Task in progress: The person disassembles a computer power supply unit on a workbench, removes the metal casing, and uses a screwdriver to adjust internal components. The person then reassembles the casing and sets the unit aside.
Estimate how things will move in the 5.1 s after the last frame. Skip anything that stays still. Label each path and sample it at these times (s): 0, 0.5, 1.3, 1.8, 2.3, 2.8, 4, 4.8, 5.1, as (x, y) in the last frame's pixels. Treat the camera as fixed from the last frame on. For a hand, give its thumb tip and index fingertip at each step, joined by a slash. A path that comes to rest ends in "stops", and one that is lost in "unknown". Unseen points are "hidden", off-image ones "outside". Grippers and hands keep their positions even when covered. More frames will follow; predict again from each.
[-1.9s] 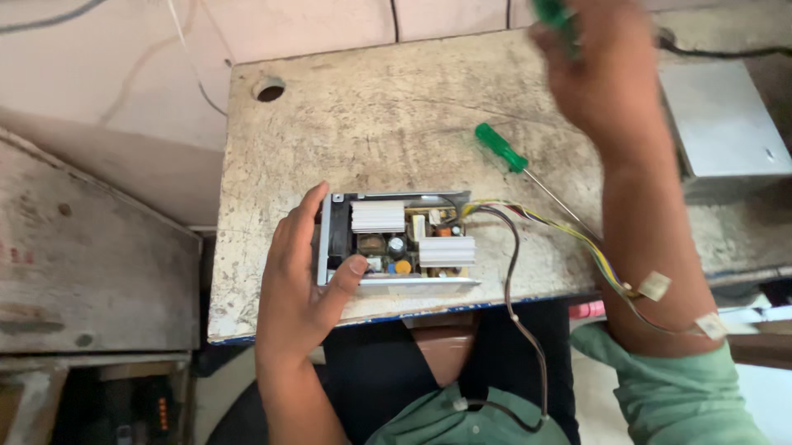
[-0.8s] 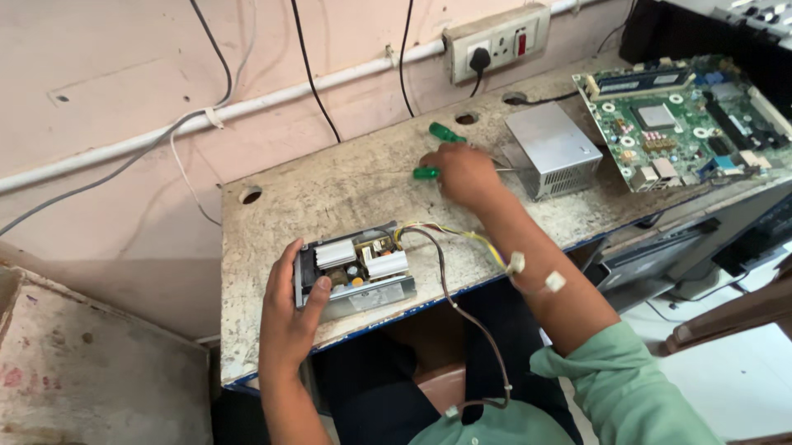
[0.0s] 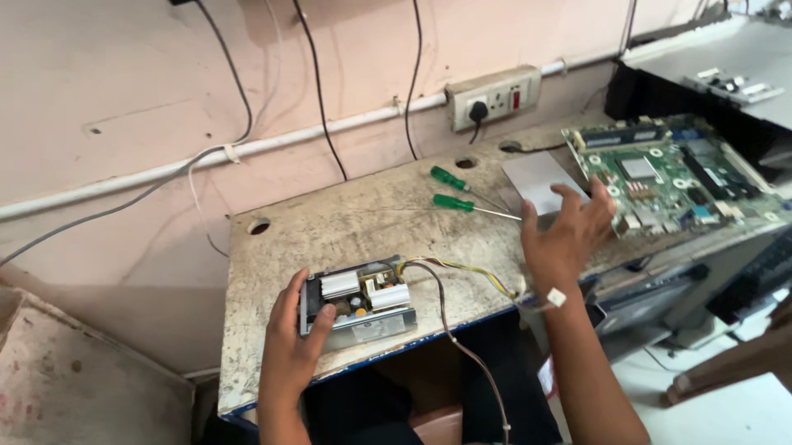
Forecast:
open power supply unit with wires: (359, 304) (359, 301) (360, 304) (363, 301) (365, 301) (358, 301) (323, 286) (346, 300) (351, 307)
vented metal power supply cover: (542, 184) (540, 187) (517, 188) (560, 177) (541, 200) (387, 412) (459, 255) (458, 281) (456, 285)
green motherboard: (668, 176) (652, 180) (621, 194) stops
left hand: (331, 306)/(306, 270) (334, 307)/(308, 270) (348, 321)/(308, 271) (366, 330)/(316, 270) (368, 330)/(319, 270) (358, 337)/(302, 271) (299, 308)/(283, 279) (339, 321)/(302, 288) (349, 329)/(299, 290)
right hand: (524, 204)/(553, 189) (522, 215)/(552, 193) (505, 220)/(551, 186) (596, 195)/(607, 190) (598, 229)/(591, 192) (462, 349)/(409, 342) (503, 233)/(474, 216) (497, 258)/(475, 239) (490, 248)/(467, 243)

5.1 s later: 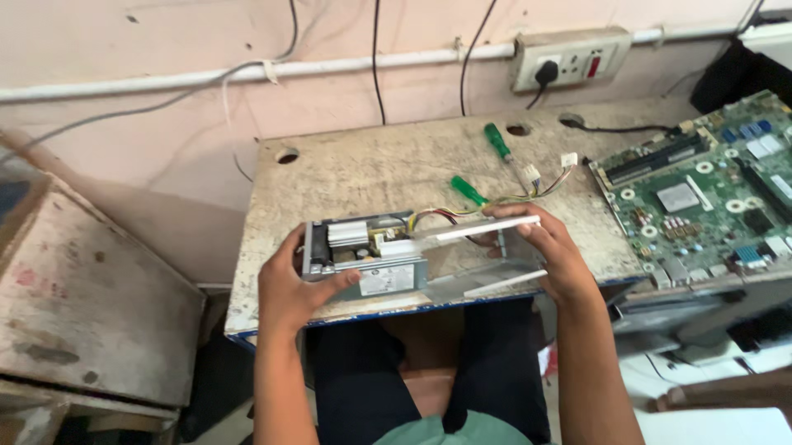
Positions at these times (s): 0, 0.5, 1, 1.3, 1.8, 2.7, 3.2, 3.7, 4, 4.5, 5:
open power supply unit with wires: (366, 256) (367, 258) (368, 252) (369, 251) (379, 245) (372, 248) (380, 251) (374, 267) (368, 267) (371, 255) (348, 249)
vented metal power supply cover: (480, 257) (481, 265) (475, 241) (469, 248) (468, 245) (511, 266) (572, 271) (591, 214) (577, 218) (597, 255) (503, 278)
left hand: (361, 277)/(318, 228) (362, 287)/(319, 228) (366, 284)/(321, 223) (365, 286)/(319, 223) (400, 292)/(384, 267) (390, 296)/(350, 203) (393, 290)/(368, 202) (384, 306)/(361, 223) (380, 309)/(357, 224) (383, 300)/(359, 215) (380, 273)/(297, 228)
right hand: (522, 226)/(498, 215) (529, 237)/(507, 220) (536, 196)/(505, 223) (527, 204)/(495, 218) (513, 200)/(495, 225) (584, 263)/(533, 217) (648, 291)/(577, 212) (659, 237)/(610, 206) (648, 246)/(600, 216) (656, 289)/(593, 233) (559, 296)/(549, 226)

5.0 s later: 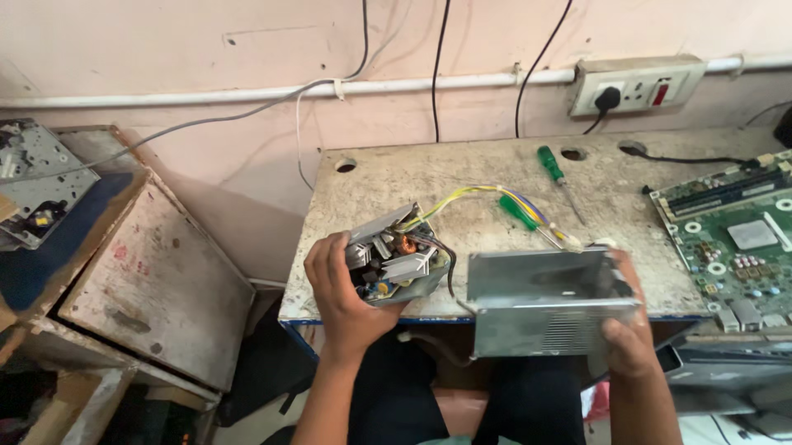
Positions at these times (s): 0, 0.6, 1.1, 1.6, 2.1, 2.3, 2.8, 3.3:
open power supply unit with wires: (394, 256) (421, 250) (424, 253) (425, 255) (432, 257) (430, 258) (434, 276) (436, 272)
vented metal power supply cover: (547, 303) (584, 240) (556, 251) (538, 243) (598, 208) (533, 181) (478, 187) (459, 181)
left hand: (422, 283)/(349, 232) (434, 276)/(398, 221) (432, 286)/(390, 215) (385, 239)/(370, 186) (379, 241)/(385, 196) (379, 240)/(385, 194) (382, 237)/(389, 194) (371, 233)/(388, 195)
right hand: (608, 328)/(601, 255) (645, 253)/(613, 220) (615, 258)/(593, 228) (567, 293)/(588, 224) (655, 228)/(649, 183) (569, 198)/(590, 115) (512, 206)/(489, 95) (481, 197)/(464, 93)

